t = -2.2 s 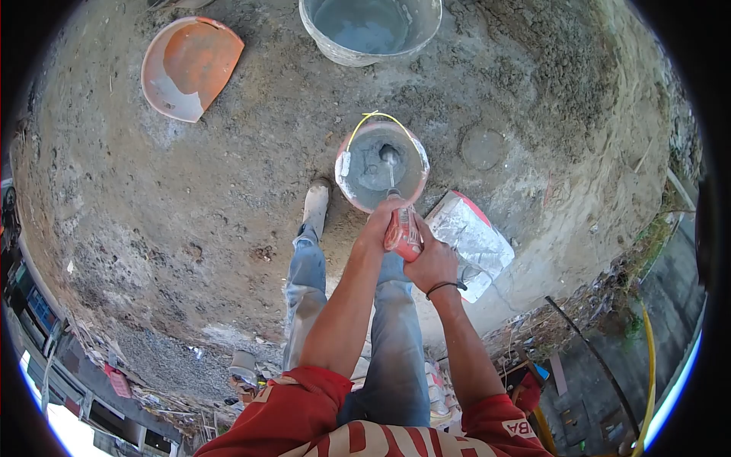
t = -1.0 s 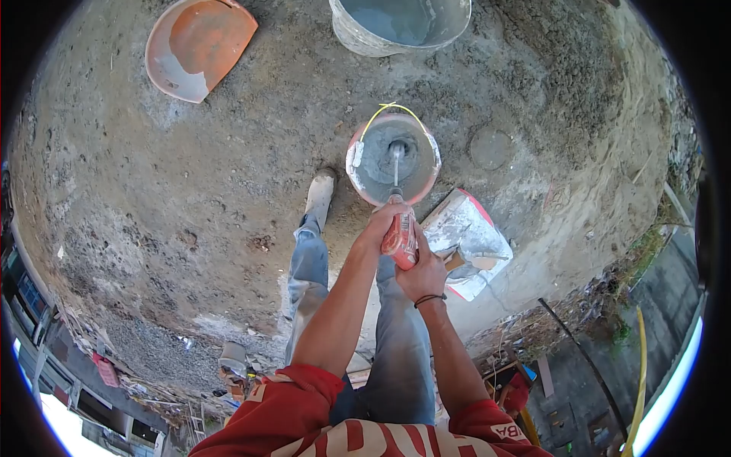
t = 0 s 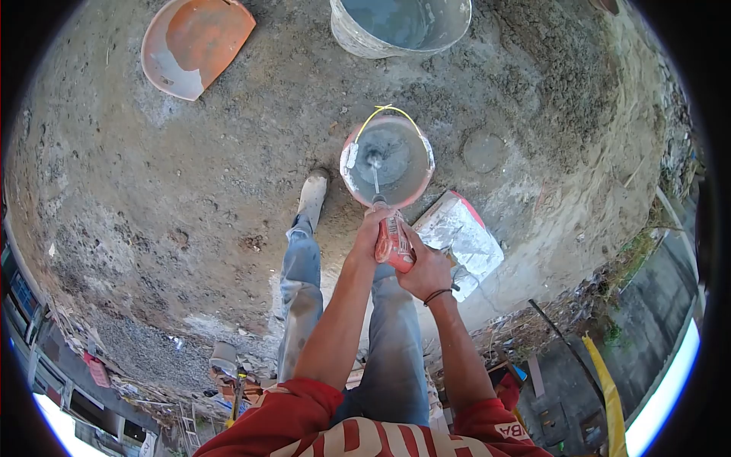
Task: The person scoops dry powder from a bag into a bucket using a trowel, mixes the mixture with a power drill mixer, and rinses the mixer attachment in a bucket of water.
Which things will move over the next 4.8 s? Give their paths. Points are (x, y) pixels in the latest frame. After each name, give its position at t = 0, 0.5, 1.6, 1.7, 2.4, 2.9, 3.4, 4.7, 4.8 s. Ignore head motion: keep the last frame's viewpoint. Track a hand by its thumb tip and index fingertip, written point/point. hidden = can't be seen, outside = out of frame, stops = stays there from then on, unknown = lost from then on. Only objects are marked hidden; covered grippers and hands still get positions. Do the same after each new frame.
red power drill with mixer attachment: (393, 239) (407, 231) (393, 225) (386, 225) (430, 212) (441, 218) (450, 218) (454, 186) (452, 183)
metal trowel: hidden hidden hidden (495, 270) (446, 265) (451, 273) (447, 267) (430, 268) (430, 235)
left hand: (390, 209)/(396, 209) (401, 201)/(404, 202) (397, 199)/(411, 205) (384, 199)/(394, 205) (448, 185)/(433, 193) (456, 196)/(437, 198) (464, 197)/(444, 201) (472, 160)/(464, 177) (470, 157)/(463, 176)
right hand: (402, 263)/(406, 222) (419, 255)/(419, 214) (389, 256)/(413, 216) (385, 259)/(409, 223) (429, 270)/(426, 273) (434, 288)/(439, 286) (426, 281)/(431, 277) (410, 300)/(410, 298) (412, 269)/(406, 269)

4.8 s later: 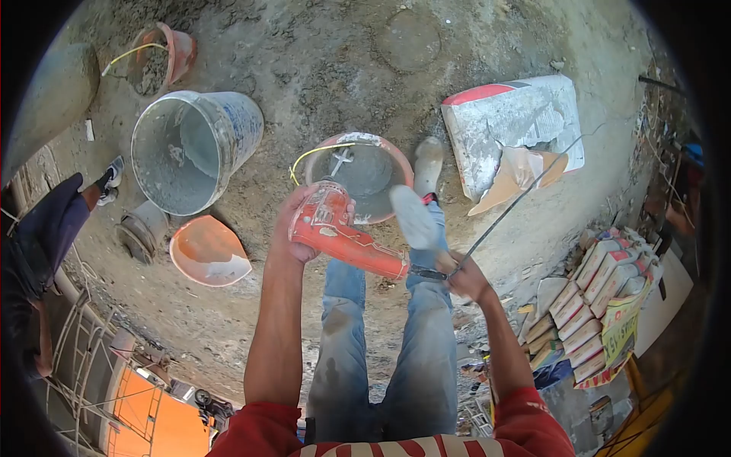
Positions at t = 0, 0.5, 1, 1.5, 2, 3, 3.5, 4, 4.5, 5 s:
red power drill with mixer attachment: (328, 224) (330, 232) (349, 242) (375, 254) (344, 270) (336, 274) (347, 266) (350, 265) (350, 264) (357, 267)
metal trowel: (419, 224) (390, 218) (528, 167) (487, 173) hidden hidden hidden hidden hidden hidden
left hand: (309, 184)/(339, 189) (313, 197)/(335, 197) (336, 204)/(356, 206) (355, 222)/(365, 218) (327, 240)/(337, 238) (318, 246)/(331, 242) (330, 236)/(345, 231) (331, 235)/(350, 231) (329, 231)/(345, 230) (336, 235)/(350, 232)
right hand: (438, 265)/(438, 264) (420, 244)/(406, 254) (528, 196)/(521, 196) (404, 295)/(406, 265) (366, 294)/(368, 281) (357, 300)/(360, 284) (363, 292)/(368, 277) (368, 294)/(372, 278) (370, 290)/(375, 276) (378, 294)/(382, 280)

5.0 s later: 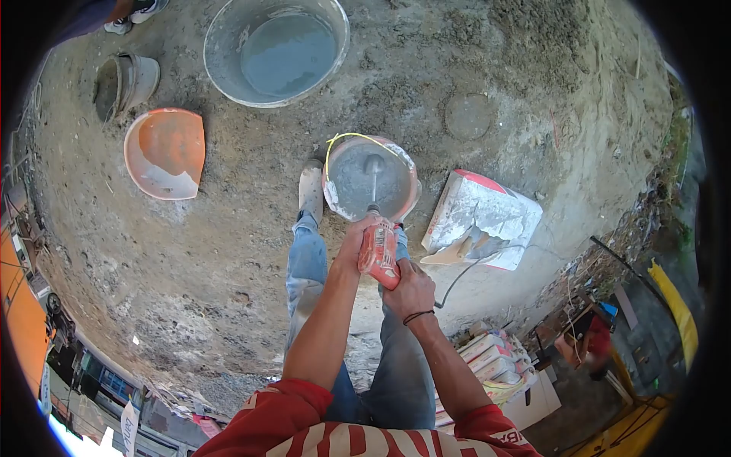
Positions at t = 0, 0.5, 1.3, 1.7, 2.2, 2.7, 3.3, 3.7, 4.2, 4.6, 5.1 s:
red power drill with mixer attachment: (379, 249) (372, 248) (379, 242) (382, 243) (382, 242) (382, 240) (382, 241) (383, 240) (386, 239) (393, 242) (400, 246)
left hand: (377, 216)/(385, 220) (369, 213)/(378, 217) (376, 207)/(386, 215) (380, 207)/(390, 216) (379, 206)/(390, 215) (377, 205)/(387, 213) (378, 204)/(387, 211) (377, 205)/(388, 213) (378, 205)/(390, 214) (385, 207)/(396, 215) (394, 210)/(405, 219)

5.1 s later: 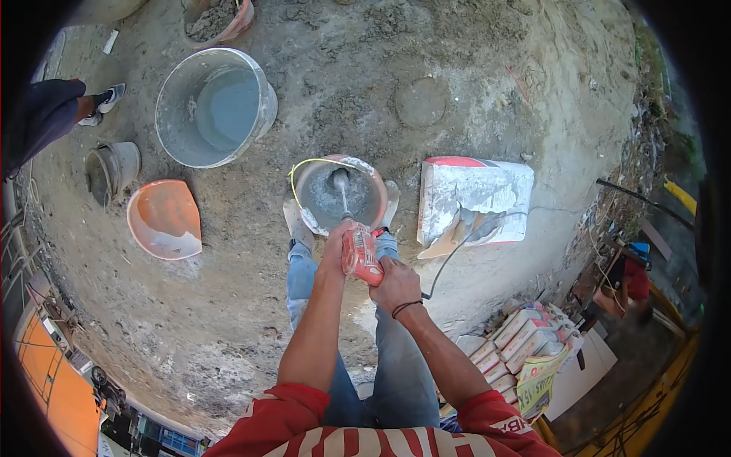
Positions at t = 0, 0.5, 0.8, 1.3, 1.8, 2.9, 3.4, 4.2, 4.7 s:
red power drill with mixer attachment: (361, 252) (365, 257) (363, 257) (355, 257) (349, 256) (339, 264) (327, 273) (332, 262) (348, 245)
left hand: (349, 221)/(363, 225) (361, 225)/(370, 230) (359, 224)/(369, 231) (354, 227)/(362, 232) (348, 226)/(354, 231) (336, 232)/(341, 236) (323, 244)/(336, 249) (325, 238)/(335, 241) (346, 236)/(348, 240)
right hand: (373, 278)/(382, 268) (377, 284)/(386, 275) (373, 284)/(382, 276) (363, 286)/(374, 278) (355, 285)/(365, 278) (346, 290)/(356, 283) (336, 298)/(345, 291) (345, 288)/(354, 278) (359, 272)/(367, 264)

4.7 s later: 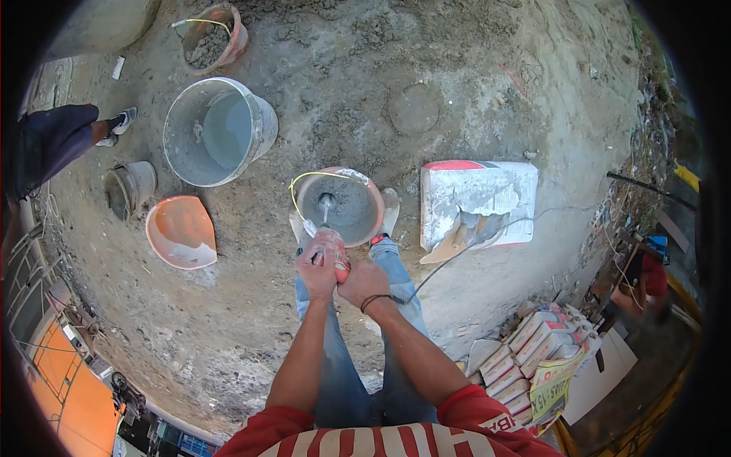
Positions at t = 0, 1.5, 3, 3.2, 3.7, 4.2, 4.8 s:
red power drill with mixer attachment: (331, 252) (331, 265) (326, 253) (335, 252) (340, 252) (345, 252) (347, 256)
left hand: (328, 244)/(331, 248) (332, 244)/(343, 248) (325, 226)/(336, 232) (333, 227)/(342, 232) (340, 228)/(344, 234) (344, 228)/(349, 234) (345, 231)/(352, 237)
right hand: (342, 277)/(352, 270) (339, 292)/(348, 282) (335, 277)/(345, 271) (342, 277)/(352, 272) (347, 277)/(357, 273) (353, 277)/(363, 272) (356, 280)/(365, 276)

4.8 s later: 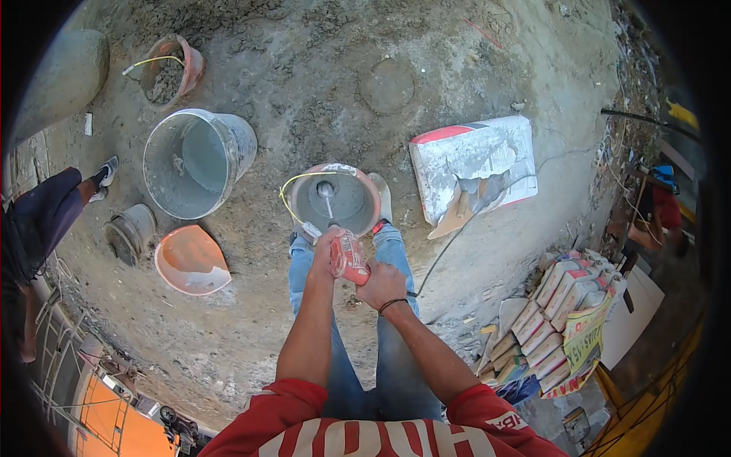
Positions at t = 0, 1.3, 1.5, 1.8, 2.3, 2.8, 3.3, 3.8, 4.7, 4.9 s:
right hand: (361, 278)/(370, 271) (369, 279)/(376, 270) (370, 278)/(377, 270) (371, 277)/(377, 268) (376, 274)/(382, 265) (367, 281)/(377, 273) (358, 281)/(367, 277) (347, 284)/(356, 276) (342, 288)/(352, 283) (344, 290)/(354, 283)

